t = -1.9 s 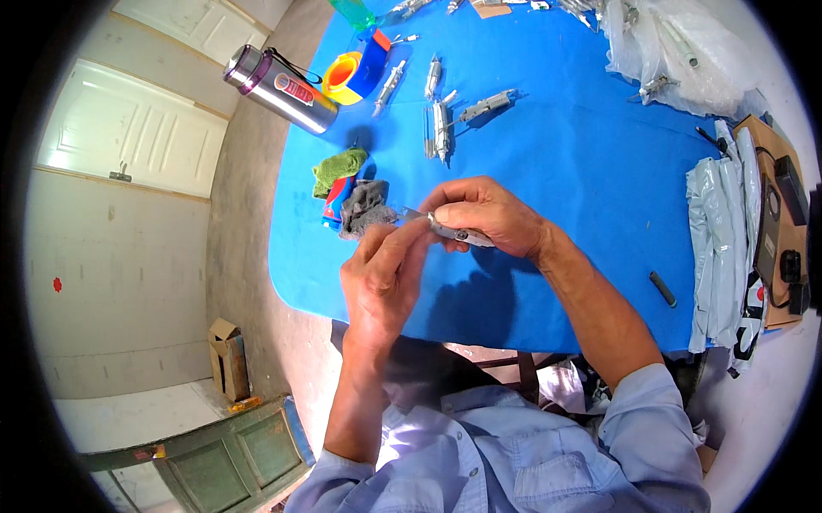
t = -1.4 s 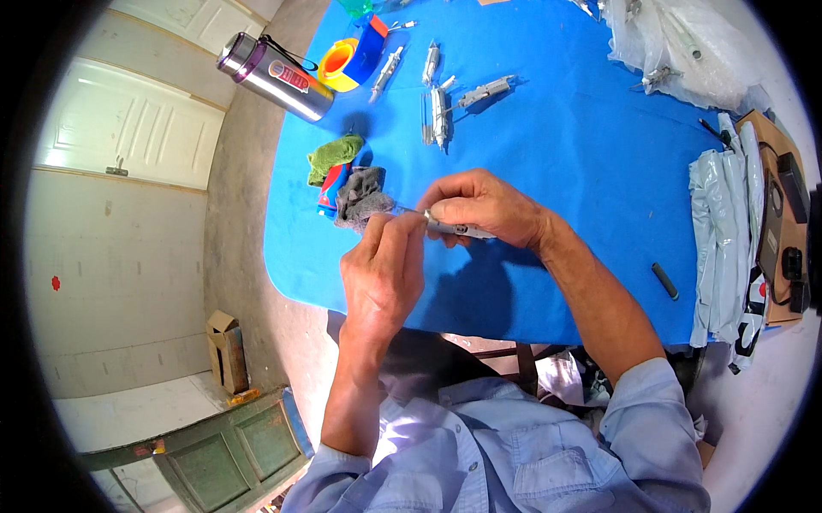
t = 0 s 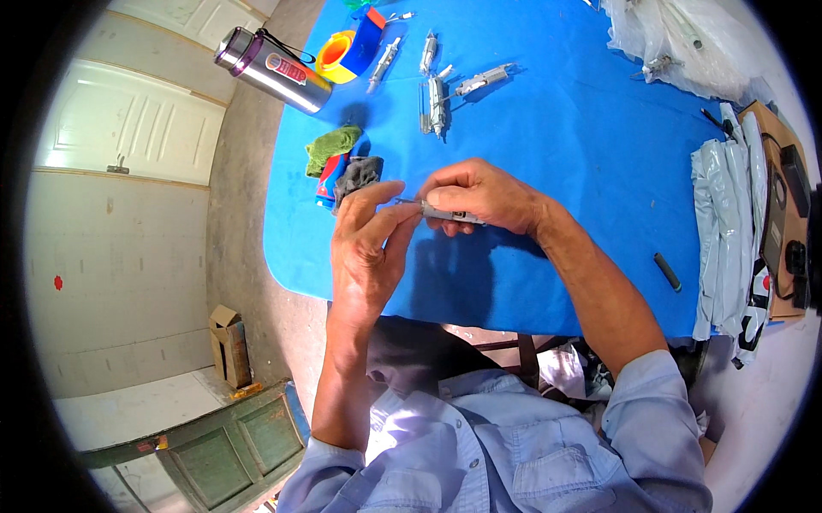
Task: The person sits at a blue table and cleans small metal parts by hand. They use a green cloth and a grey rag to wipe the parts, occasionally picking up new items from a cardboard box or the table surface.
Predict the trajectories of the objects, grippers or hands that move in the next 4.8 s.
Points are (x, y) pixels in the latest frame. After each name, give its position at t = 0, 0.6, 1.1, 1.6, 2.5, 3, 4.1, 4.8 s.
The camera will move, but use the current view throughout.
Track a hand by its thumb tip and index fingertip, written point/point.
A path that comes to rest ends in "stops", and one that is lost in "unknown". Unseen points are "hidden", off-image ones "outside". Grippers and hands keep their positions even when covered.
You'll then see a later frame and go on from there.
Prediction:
small silver metal part: (447, 214) (437, 217) (436, 218) (437, 224) (439, 225) (437, 229) (432, 223) (433, 231)
left hand: (412, 220)/(413, 206) (410, 215)/(411, 211) (407, 225)/(413, 212) (406, 218)/(411, 212) (415, 225)/(415, 218) (411, 226)/(411, 221) (409, 232)/(407, 223) (399, 233)/(400, 228)
right hand: (427, 198)/(418, 212) (423, 204)/(429, 227) (423, 206)/(439, 232) (430, 208)/(436, 233) (426, 212)/(425, 227) (424, 217)/(428, 233) (432, 237)/(426, 224) (440, 247)/(430, 234)

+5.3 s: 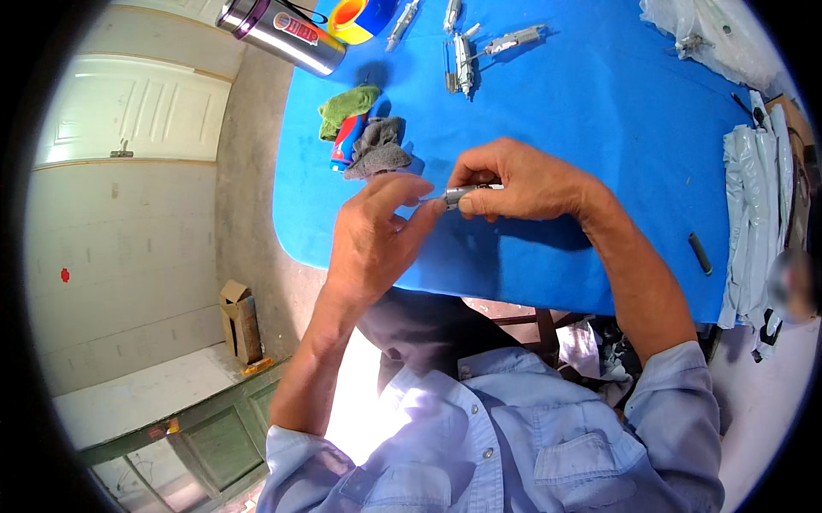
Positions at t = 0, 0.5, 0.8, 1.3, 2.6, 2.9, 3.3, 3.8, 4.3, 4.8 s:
small silver metal part: (461, 194) (462, 193) (457, 189) (452, 190) (463, 167) (457, 176) (449, 182) (448, 180) (444, 186) (440, 186)
left hand: (431, 203)/(428, 187) (430, 202)/(432, 195) (425, 194)/(428, 191) (428, 191)/(430, 188) (441, 205)/(437, 194) (428, 183)/(433, 180) (420, 188)/(425, 193) (419, 203)/(409, 188) (415, 203)/(405, 187) (407, 213)/(400, 190)
right hand: (463, 212)/(458, 202) (465, 208)/(456, 197) (461, 198)/(459, 188) (458, 199)/(461, 190) (461, 182)/(448, 158) (464, 187)/(443, 167) (458, 188)/(436, 171) (451, 189)/(435, 171) (445, 194)/(434, 175) (443, 197)/(428, 177)

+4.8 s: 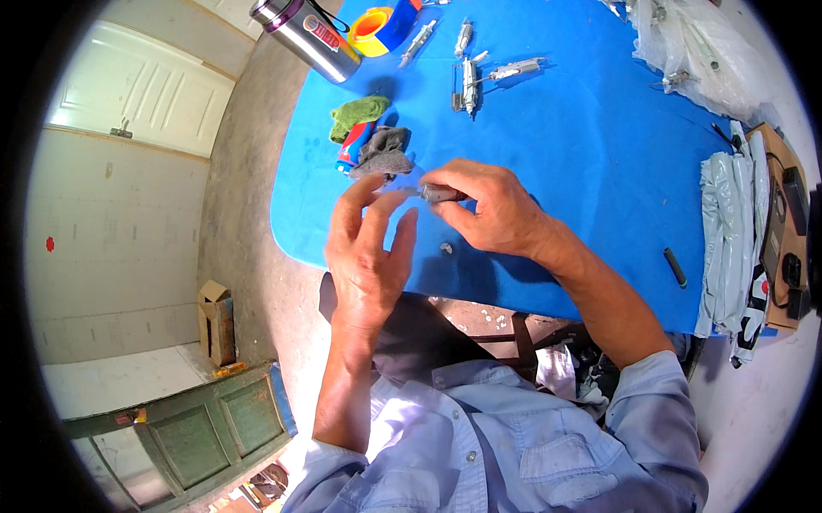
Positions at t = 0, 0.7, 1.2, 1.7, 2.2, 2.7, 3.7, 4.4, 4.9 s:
small silver metal part: (439, 192) (437, 204) (440, 208) (438, 211) (439, 217) (440, 210) (428, 229) (432, 300) (428, 312)
left hand: (407, 214)/(404, 191) (412, 213)/(412, 202) (411, 211)/(413, 206) (412, 219)/(411, 212) (416, 220)/(419, 215) (372, 203)/(372, 199) (445, 252)/(424, 208) (429, 311)/(417, 284) (426, 323)/(415, 305)
right hand: (441, 202)/(429, 183) (441, 214)/(429, 195) (444, 214)/(446, 212) (441, 218)/(449, 217) (444, 223)/(448, 221) (445, 219)/(438, 208) (429, 257)/(425, 222) (435, 314)/(431, 309) (428, 320)/(429, 317)

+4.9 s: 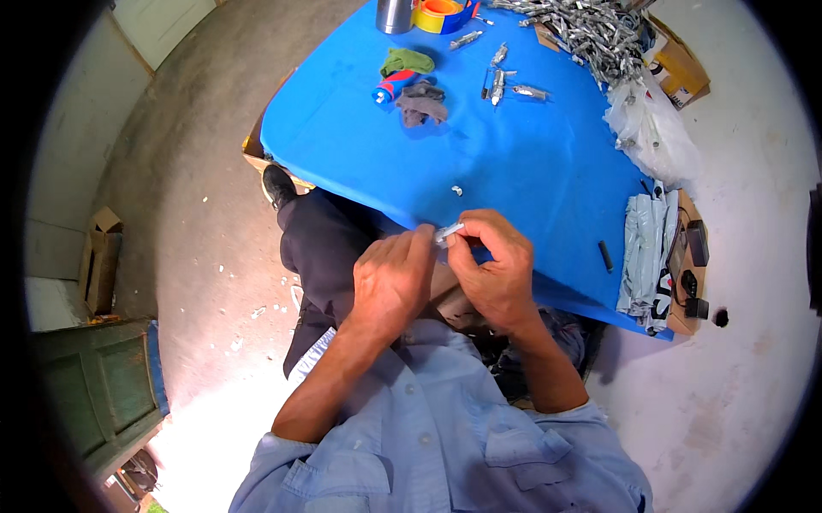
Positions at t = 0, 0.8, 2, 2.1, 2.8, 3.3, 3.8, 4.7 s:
small silver metal part: (446, 235) (416, 232) (409, 242) (413, 244) (415, 238) (423, 244) (423, 252) (428, 239)
left hand: (426, 252)/(428, 229) (409, 250)/(407, 232) (422, 259)/(426, 241) (422, 261)/(428, 242) (417, 258)/(422, 237) (423, 262)/(427, 240) (423, 264)/(427, 248) (426, 264)/(429, 240)
right hand: (453, 238)/(459, 233) (441, 228)/(440, 224) (454, 249)/(452, 240) (442, 247)/(438, 240) (441, 248)/(436, 246) (425, 263)/(424, 233) (422, 267)/(422, 241) (419, 254)/(427, 233)

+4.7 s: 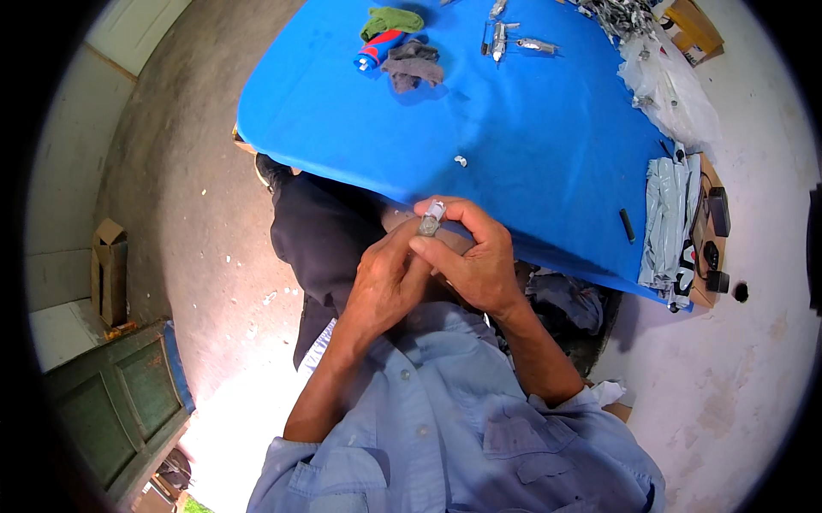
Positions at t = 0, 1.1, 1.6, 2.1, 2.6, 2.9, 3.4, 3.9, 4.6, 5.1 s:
small silver metal part: (430, 222) (548, 164) (552, 164) (553, 171) (514, 157) (512, 164) (510, 173) (510, 173) (514, 179) (515, 181)
green cloth: (392, 21) (392, 21) (392, 21) (392, 21) (392, 21) (392, 21) (392, 21) (394, 26) (508, 153) (500, 154)
left hand: (431, 248)/(432, 220) (489, 284)/(500, 260) (511, 267)/(521, 249) (480, 286)/(475, 280) (487, 292)/(475, 288) (492, 312)/(483, 306) (464, 240)/(467, 232) (388, 32)/(383, 16) (481, 168)/(494, 147) (474, 161)/(493, 144)
right hand: (420, 240)/(428, 215) (548, 148)/(544, 143) (554, 148)/(549, 142) (553, 154)/(552, 139) (511, 171)/(528, 139) (532, 183)/(545, 164) (535, 201)/(548, 190) (515, 211)/(532, 199) (516, 210)/(527, 203) (518, 208)/(525, 205)

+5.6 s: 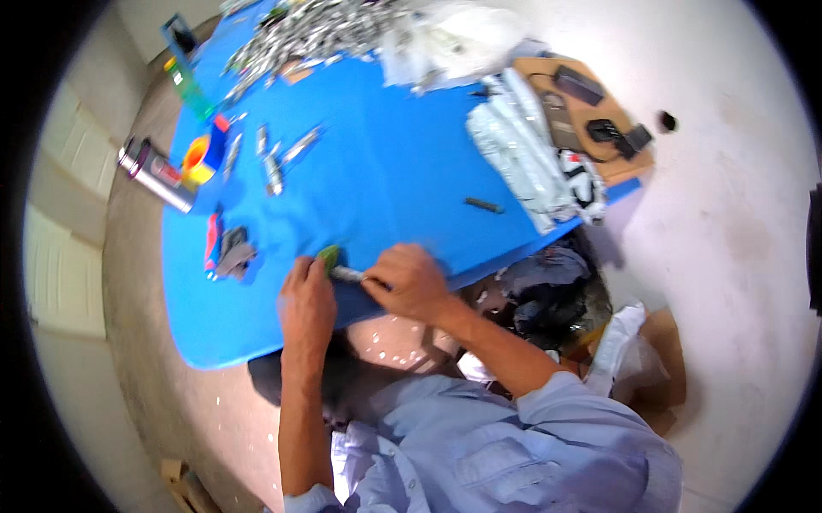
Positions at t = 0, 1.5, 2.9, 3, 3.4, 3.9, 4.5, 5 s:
small silver metal part: (347, 273) (353, 308) (363, 315) (361, 313) (356, 307) (367, 315) (371, 316) (342, 335)
green cloth: (329, 258) (342, 293) (363, 296) (363, 295) (365, 293) (358, 287) (364, 291) (339, 316)
left hand: (323, 277)/(324, 260) (334, 314)/(330, 296) (348, 317)/(346, 297) (349, 317)/(346, 298) (361, 323)/(358, 306) (349, 312)/(345, 294) (357, 320)/(352, 299) (347, 339)/(334, 325)
right hand: (368, 283)/(375, 280) (389, 323)/(394, 327) (398, 329)/(408, 345) (395, 327)/(398, 344) (388, 319)/(377, 319) (395, 321)/(383, 322) (400, 324)/(385, 320) (365, 334)/(349, 326)

